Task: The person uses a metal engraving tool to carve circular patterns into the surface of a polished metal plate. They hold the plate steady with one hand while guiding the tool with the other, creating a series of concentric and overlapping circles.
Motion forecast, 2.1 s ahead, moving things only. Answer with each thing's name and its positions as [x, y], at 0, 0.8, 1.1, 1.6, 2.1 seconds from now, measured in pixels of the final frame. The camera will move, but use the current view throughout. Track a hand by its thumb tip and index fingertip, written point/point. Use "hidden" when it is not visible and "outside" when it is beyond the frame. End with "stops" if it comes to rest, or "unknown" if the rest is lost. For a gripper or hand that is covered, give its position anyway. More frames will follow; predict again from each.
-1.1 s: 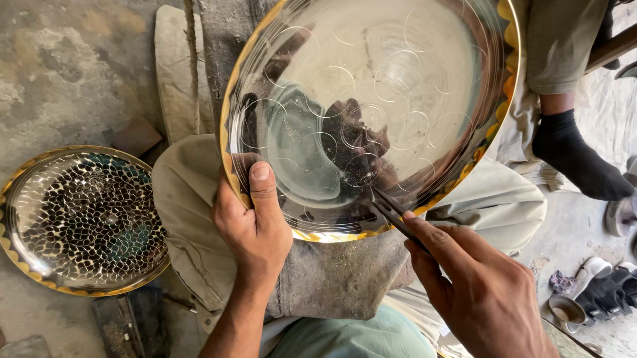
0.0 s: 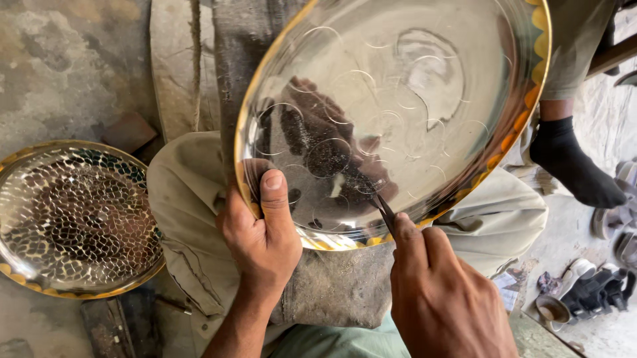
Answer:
polished metal plate with gold rim: [392, 109] [419, 103] [420, 103] [420, 102] [412, 95]
metal engraving compass: [390, 219] [437, 225] [430, 222] [421, 214] [398, 190]
left hand: [273, 174]/[278, 178] [299, 179]/[297, 164] [301, 176]/[299, 158] [306, 171]/[309, 155] [309, 155]/[310, 147]
right hand: [406, 263]/[407, 217] [480, 254]/[465, 243] [463, 252]/[464, 239] [460, 229]/[418, 214] [416, 227]/[445, 229]

